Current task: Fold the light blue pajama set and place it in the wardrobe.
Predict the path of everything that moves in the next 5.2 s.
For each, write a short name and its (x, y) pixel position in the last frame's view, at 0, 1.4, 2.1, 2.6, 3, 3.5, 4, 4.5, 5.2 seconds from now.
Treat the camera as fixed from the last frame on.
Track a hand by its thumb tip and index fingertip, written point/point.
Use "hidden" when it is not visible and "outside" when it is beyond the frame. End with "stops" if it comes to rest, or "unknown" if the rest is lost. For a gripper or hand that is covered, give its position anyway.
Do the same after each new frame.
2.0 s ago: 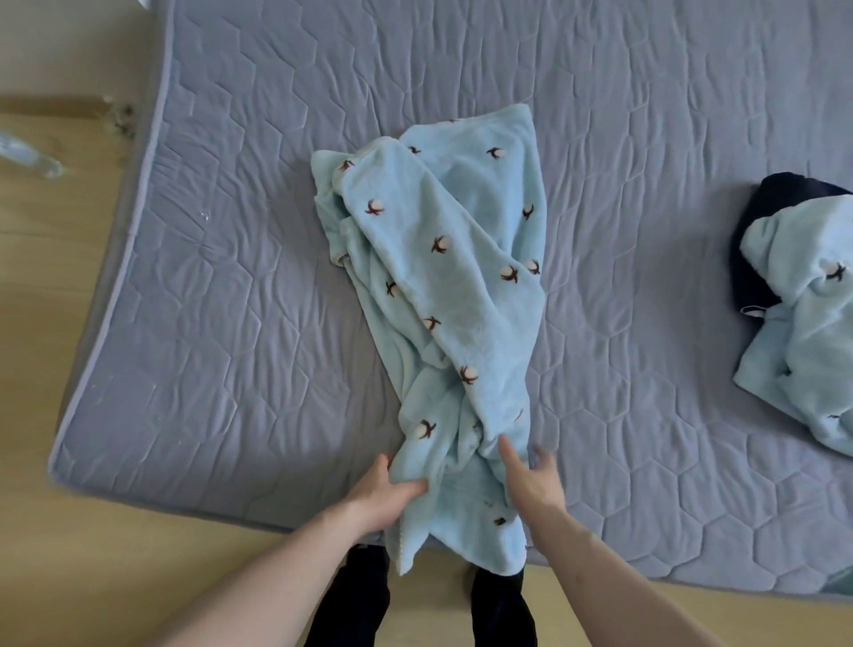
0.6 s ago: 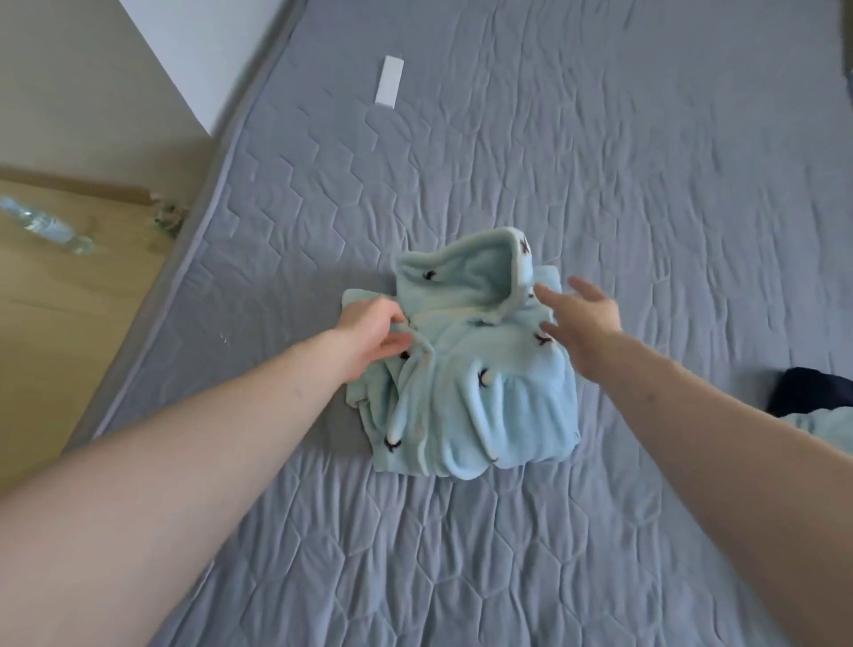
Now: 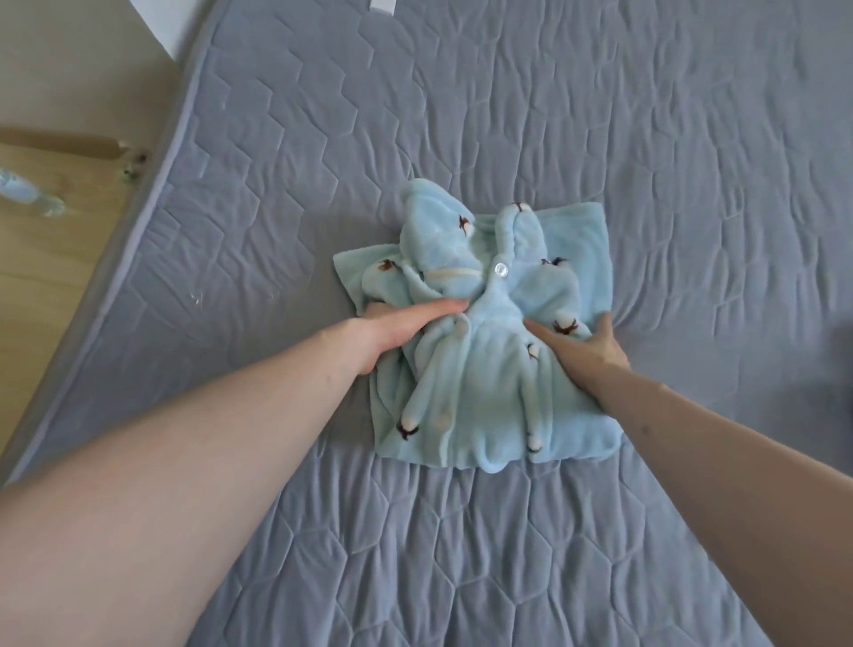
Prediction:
light blue fleece pajama top: (482, 347) (463, 514) (464, 522) (470, 590) outside hidden hidden hidden hidden
left hand: (471, 300)/(425, 311) (401, 394)/(395, 415) (499, 422)/(463, 375) (442, 490)/(406, 454) (435, 537)/(429, 502) unknown
right hand: (525, 318)/(594, 314) (485, 371)/(500, 391) (515, 557)/(534, 535) (569, 538)/(594, 504) (608, 602)/(568, 582) unknown

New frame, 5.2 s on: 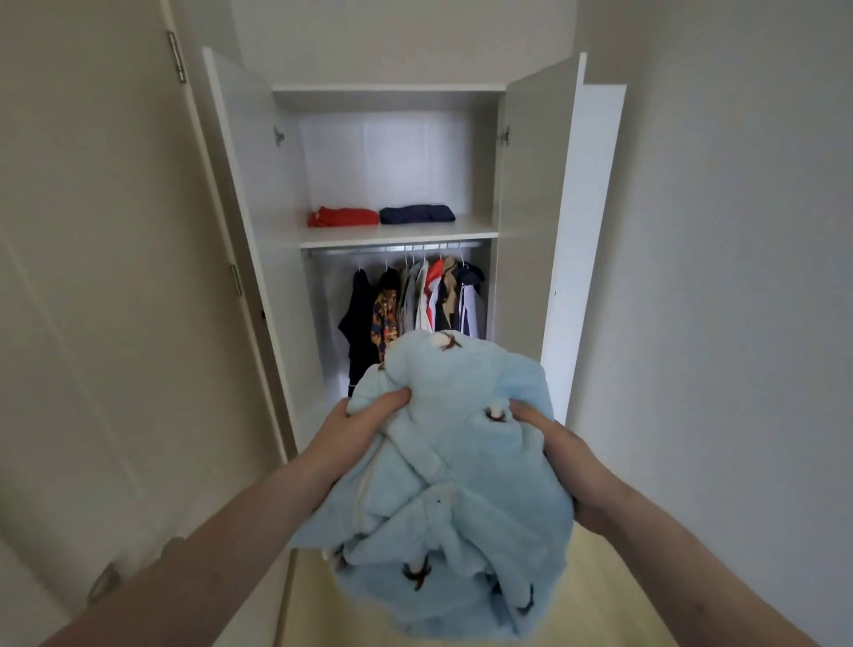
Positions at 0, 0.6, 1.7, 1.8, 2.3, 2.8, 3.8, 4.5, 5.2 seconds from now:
light blue fleece pajama top: (446, 480) (433, 337) (441, 242) (443, 236) (458, 225) (475, 208) (489, 221) (487, 216) (490, 213)
left hand: (411, 391)/(408, 394) (399, 248)/(399, 256) (424, 178)/(421, 186) (423, 174)/(421, 182) (428, 164)/(431, 176) (446, 161)/(450, 163) (460, 190)/(455, 199) (440, 214)/(441, 212) (443, 224)/(442, 213)
right hand: (506, 405)/(490, 412) (454, 257)/(450, 268) (454, 184)/(451, 194) (451, 180)/(450, 190) (454, 168)/(458, 178) (472, 152)/(481, 165) (450, 202)/(467, 190) (461, 207)/(474, 195) (456, 224)/(466, 220)

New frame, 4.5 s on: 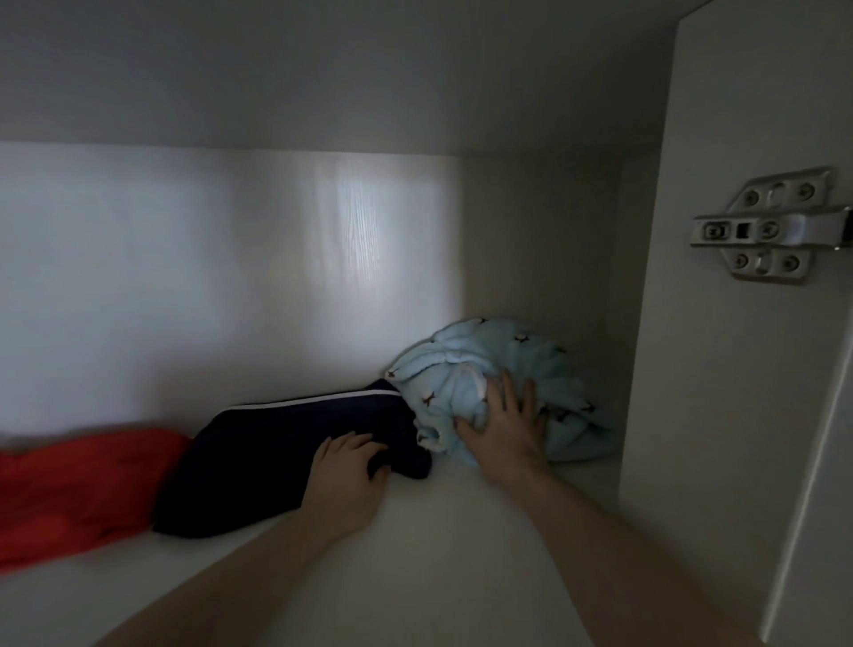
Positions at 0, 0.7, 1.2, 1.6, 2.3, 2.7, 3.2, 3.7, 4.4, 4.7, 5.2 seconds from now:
left hand: (389, 457)/(391, 437) (404, 551)/(398, 480) outside unknown
right hand: (454, 422)/(487, 378) (460, 558)/(489, 507) outside unknown

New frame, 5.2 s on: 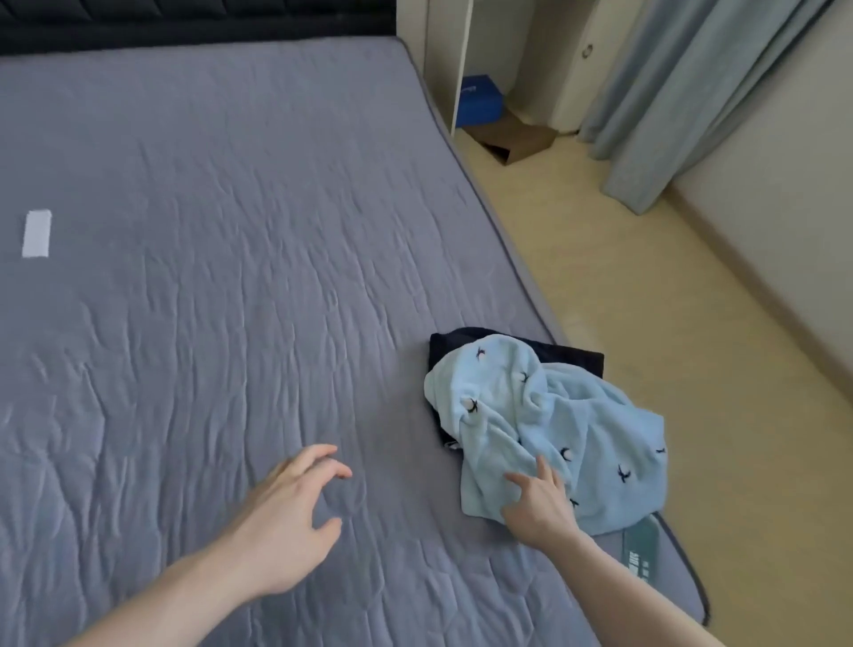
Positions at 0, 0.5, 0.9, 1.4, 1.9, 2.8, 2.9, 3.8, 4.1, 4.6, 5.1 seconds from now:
light blue fleece pajama pants: (549, 434) (527, 480) outside hidden hidden hidden hidden hidden hidden hidden outside
left hand: (343, 509)/(355, 466) (286, 606)/(296, 533) outside unknown
right hand: (511, 508)/(504, 471) (498, 506)/(484, 511) unknown

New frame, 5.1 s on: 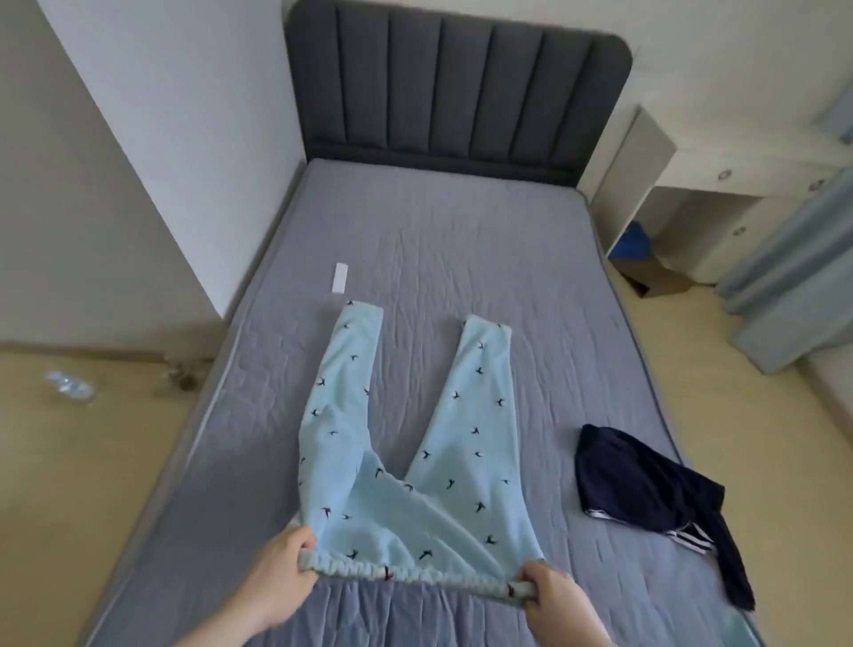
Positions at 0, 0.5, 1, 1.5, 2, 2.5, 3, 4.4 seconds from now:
light blue fleece pajama pants: (413, 487) (405, 516) (405, 522) (430, 504) (449, 488) (447, 486) (446, 470) (462, 415)
left hand: (305, 569)/(305, 561) outside (333, 643)/(309, 642) (428, 629)/(427, 565) outside (387, 493)/(376, 479) (384, 474)/(368, 455) (417, 436)/(364, 416)
right hand: (530, 591)/(515, 582) outside outside (515, 629)/(498, 617) (539, 636)/(522, 620) (465, 523)/(469, 514) (456, 463)/(454, 468) (477, 349)/(471, 345)

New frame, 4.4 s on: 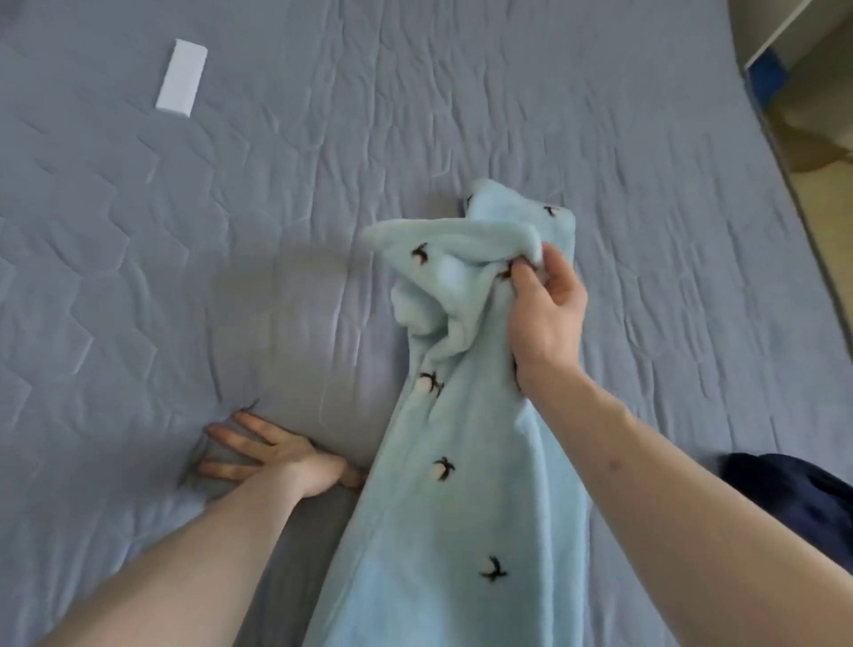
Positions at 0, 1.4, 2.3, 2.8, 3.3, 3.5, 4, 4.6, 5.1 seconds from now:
light blue fleece pajama pants: (467, 487) (458, 583) outside outside outside outside outside (494, 606) outside
left hand: (358, 451)/(223, 418) (375, 509)/(248, 431) outside outside outside outside (433, 642)/(427, 644) outside outside
right hand: (519, 268)/(504, 256) (569, 586)/(579, 629) outside outside outside outside outside outside outside

